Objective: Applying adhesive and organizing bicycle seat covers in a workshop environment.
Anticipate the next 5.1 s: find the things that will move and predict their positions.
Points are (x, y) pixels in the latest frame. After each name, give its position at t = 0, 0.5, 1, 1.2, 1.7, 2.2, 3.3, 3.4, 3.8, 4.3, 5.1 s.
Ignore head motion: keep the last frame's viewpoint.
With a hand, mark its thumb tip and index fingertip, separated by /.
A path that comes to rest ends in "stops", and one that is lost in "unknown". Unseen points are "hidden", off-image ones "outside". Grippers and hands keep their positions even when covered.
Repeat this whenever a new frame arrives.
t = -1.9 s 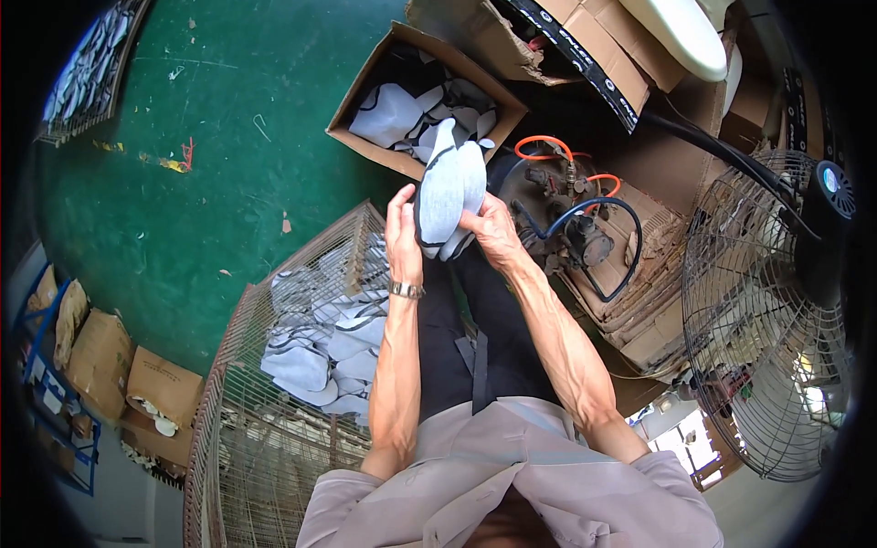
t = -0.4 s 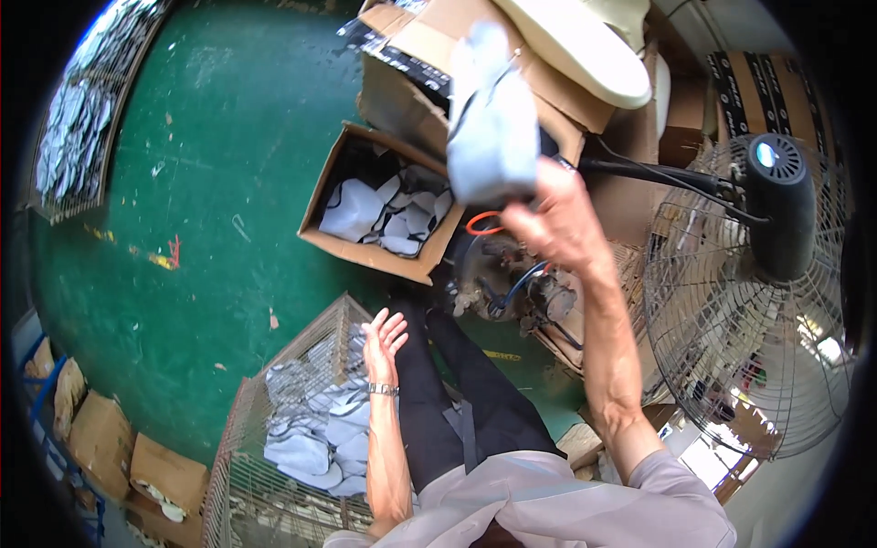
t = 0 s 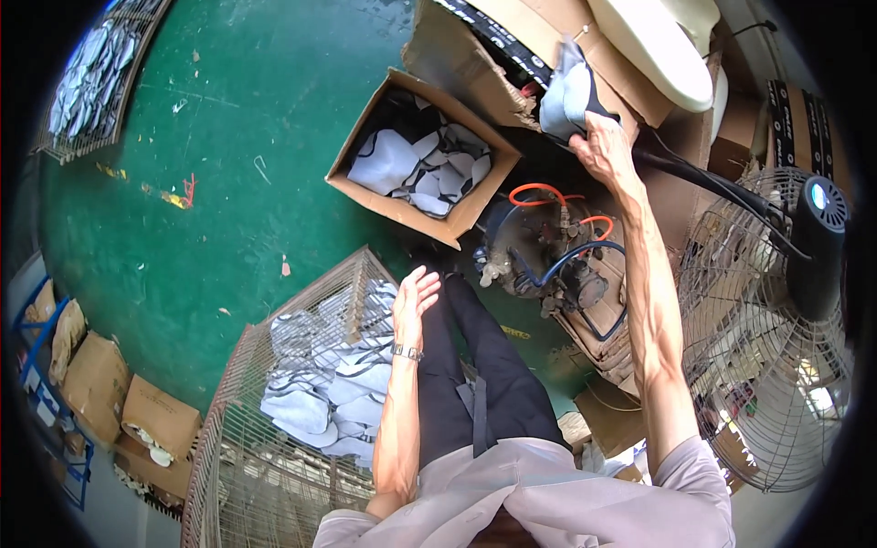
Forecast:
grey and black seat cover: (570, 96) (453, 263) (501, 348) (541, 370) (671, 447) (697, 368) hidden hidden hidden hidden (688, 379)
bunch of grey and black seat covers: (415, 162) (415, 162) (415, 162) (415, 162) hidden hidden (419, 154) (421, 154) (423, 160) (457, 159) (520, 374)
left hand: (406, 278)/(422, 269) (406, 332)/(452, 267) (426, 393)/(442, 331) (425, 397)/(459, 360) (500, 354)/(493, 336) (474, 381)/(465, 359) (404, 158)/(378, 118) (405, 158)/(379, 117) (431, 154)/(394, 128) (458, 175)/(438, 164) (530, 432)/(503, 425)
right hand: (578, 137)/(584, 126) (512, 270)/(503, 248) (570, 338)/(553, 309) (587, 370)/(590, 337) (681, 458)/(681, 456) (671, 384)/(685, 377) (453, 150)/(481, 131) (456, 147)/(484, 130) (456, 145)/(469, 146) (472, 166)/(459, 167) (541, 392)/(515, 384)

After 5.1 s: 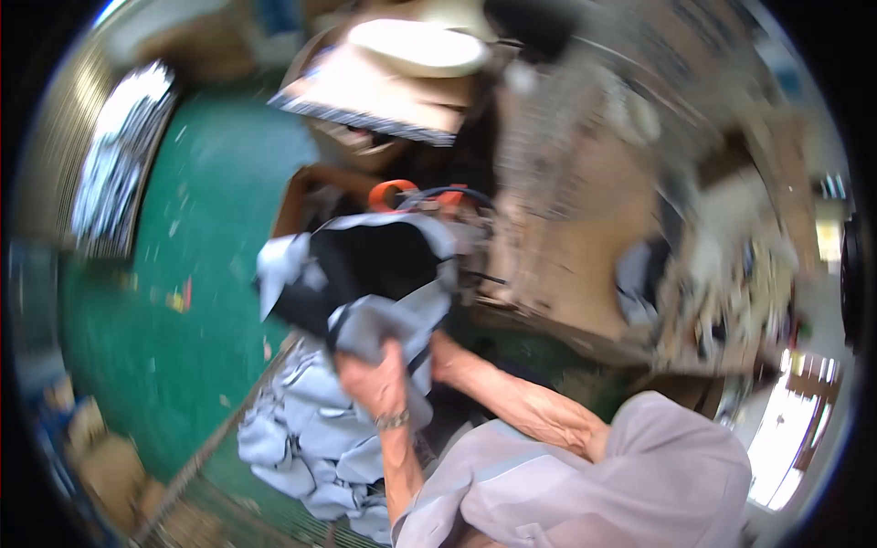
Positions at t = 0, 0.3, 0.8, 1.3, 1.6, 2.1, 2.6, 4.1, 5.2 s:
bunch of grey and black seat covers: (363, 290) (526, 365) (710, 277) (672, 243) (698, 266) stops
grey and black seat cover: hidden hidden hidden (587, 311) (588, 294) (662, 270) (651, 246) hidden hidden
left hand: (385, 339)/(354, 334) (539, 404)/(504, 393) (707, 298)/(693, 272) (564, 313)/(563, 300) (578, 302)/(580, 287) (493, 329)/(487, 315) (393, 330)/(390, 323) (554, 325)/(542, 314) (628, 319)/(621, 312)
right hand: (409, 319)/(390, 325) (534, 376)/(511, 372) (718, 296)/(709, 285) (665, 249)/(680, 245) (624, 308)/(647, 283) (675, 273)/(674, 272) (645, 251)/(664, 245) (688, 286)/(691, 288) (674, 296)/(679, 293)

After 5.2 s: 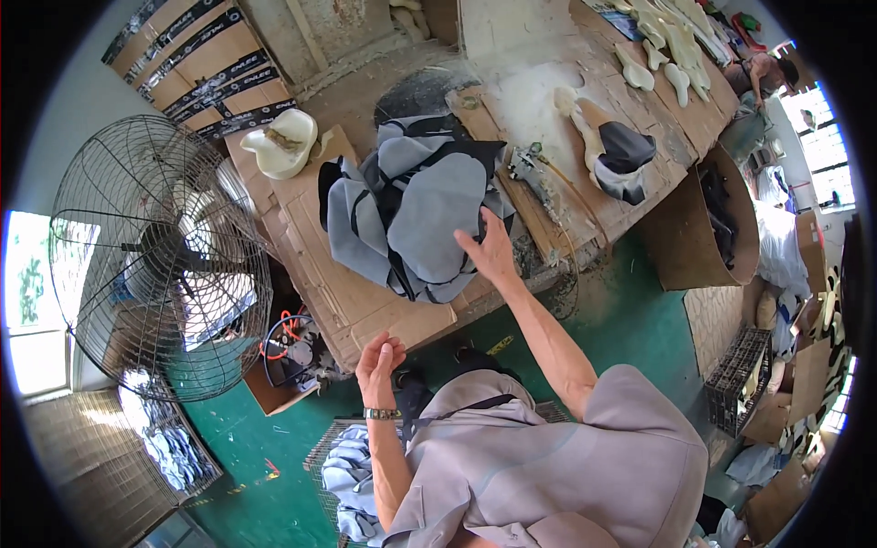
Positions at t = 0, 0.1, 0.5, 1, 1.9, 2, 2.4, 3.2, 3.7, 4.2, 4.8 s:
grey and black seat cover: (438, 216) (439, 215) (420, 235) (439, 302) (636, 122) (635, 113) (613, 157) (617, 136) (617, 136) (617, 136) hidden
grey and black seat cover: hidden hidden hidden hidden hidden hidden hidden (398, 161) (582, 192) (572, 207) (561, 174)
left hand: (385, 344)/(387, 334) (388, 337)/(390, 326) (393, 315)/(405, 307) (377, 316)/(393, 295) (591, 145)/(594, 126) (596, 138)/(597, 126) (585, 173)/(585, 175) (476, 147)/(480, 140) (639, 124)/(650, 112) (614, 142)/(601, 136) (606, 114)/(588, 99)
right hand: (461, 237)/(481, 214) (462, 232)/(485, 215) (455, 245)/(452, 236) (496, 276)/(481, 273) (672, 104)/(664, 103) (671, 110)/(663, 109) (640, 152)/(637, 155) (643, 218)/(640, 217) (676, 145)/(646, 125) (666, 172)/(660, 178) (653, 152)/(653, 150)

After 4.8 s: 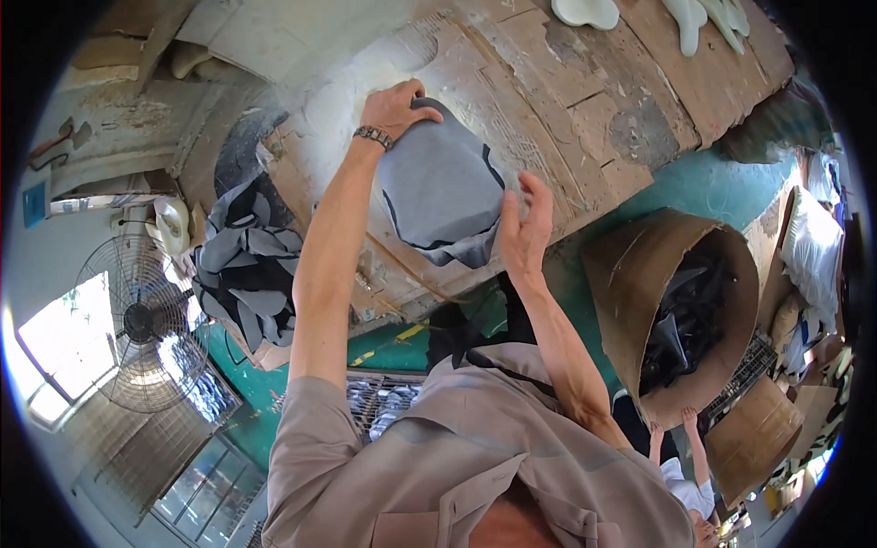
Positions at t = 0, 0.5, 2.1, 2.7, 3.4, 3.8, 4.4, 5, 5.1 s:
grey and black seat cover: (438, 178) (455, 166) (455, 166) hidden hidden hidden hidden hidden hidden
grey and black seat cover: hidden (251, 190) (348, 183) (424, 199) (418, 186) stops
grey and black seat cover: hidden hidden hidden hidden hidden (244, 252) (293, 257) (257, 271) (270, 266)
left hand: (444, 117)/(420, 95) (306, 180)/(272, 170) (291, 236)/(323, 200) (378, 263)/(380, 251) (302, 228)/(289, 231) (240, 256)/(232, 265) (267, 326)/(268, 284) (249, 341)/(239, 305) (247, 329)/(235, 297)
right hand: (505, 194)/(515, 185) (414, 224)/(407, 199) (404, 158)/(382, 155) (528, 178)/(503, 176) (536, 167)/(536, 166) (468, 287)/(467, 284) (289, 223)/(284, 229) (374, 160)/(374, 164) (378, 210)/(376, 213)

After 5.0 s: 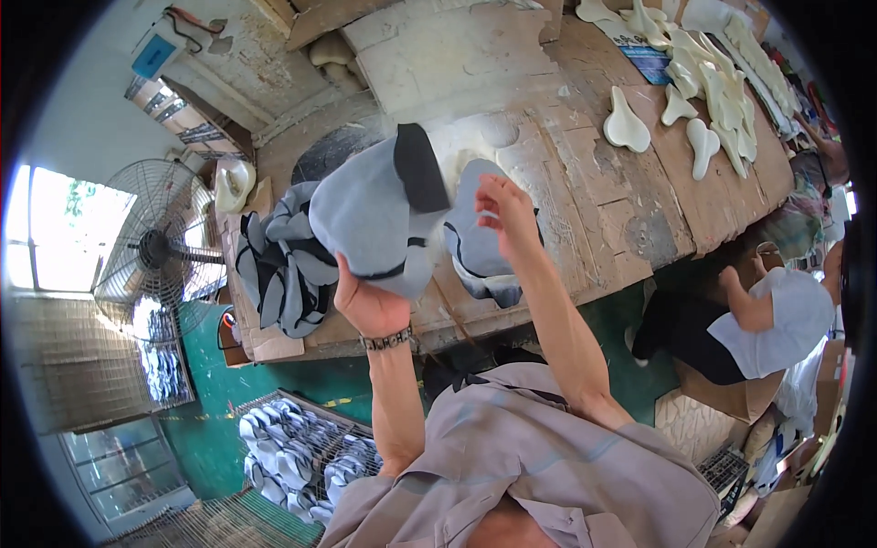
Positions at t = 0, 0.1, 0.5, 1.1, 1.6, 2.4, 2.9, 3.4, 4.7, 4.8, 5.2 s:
grey and black seat cover: (377, 208) (393, 208) (408, 233) (500, 272) (502, 254) (496, 233) (496, 233) (496, 233) hidden hidden hidden
grey and black seat cover: hidden hidden hidden (349, 249) (349, 249) (341, 239) (343, 251) (438, 238) (500, 222) (501, 226) (491, 230)
left hand: (337, 258)/(349, 225) (345, 245)/(355, 213) (388, 249)/(384, 227) (448, 285)/(463, 273) (454, 252)/(458, 249) (385, 246)/(358, 241) (333, 240)/(333, 230) (337, 268)/(379, 236) (419, 252)/(451, 231) (417, 252)/(450, 232) (443, 263)/(453, 258)
right hand: (486, 177)/(481, 183) (481, 207)/(473, 213) (466, 242)/(434, 267) (541, 256)/(536, 257) (552, 235)/(549, 243) (555, 214)/(559, 216) (432, 318)/(430, 315) (487, 224)/(483, 205) (541, 230)/(533, 227) (542, 231)/(536, 230) (540, 215)/(543, 226)

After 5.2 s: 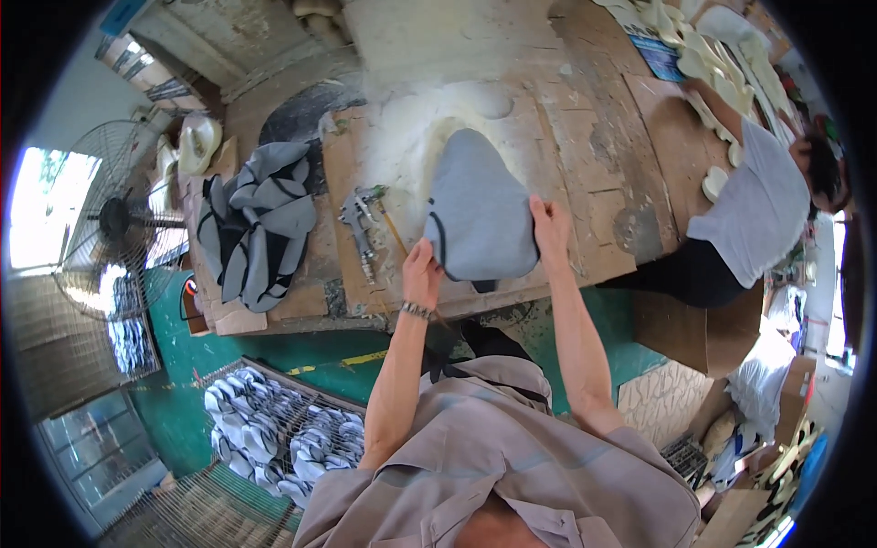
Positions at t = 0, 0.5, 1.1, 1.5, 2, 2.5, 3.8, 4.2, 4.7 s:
grey and black seat cover: (288, 219) (288, 219) (313, 218) (393, 308) (408, 265) (421, 285) (493, 185) (503, 151) (478, 140)
left hand: (421, 240)/(433, 235) (358, 213)/(336, 209) (292, 237)/(288, 226) (339, 292)/(333, 269) (378, 210)/(374, 194) (374, 196)/(372, 191) (375, 245)/(474, 238) (407, 167)/(458, 142) (386, 145)/(400, 132)
right hand: (531, 197)/(532, 209) (542, 183)/(548, 192) (430, 264)/(434, 227) (412, 322)/(412, 291) (467, 309)/(463, 300) (482, 333)/(471, 319) (529, 197)/(516, 181) (537, 168)/(526, 152) (567, 147)/(552, 130)

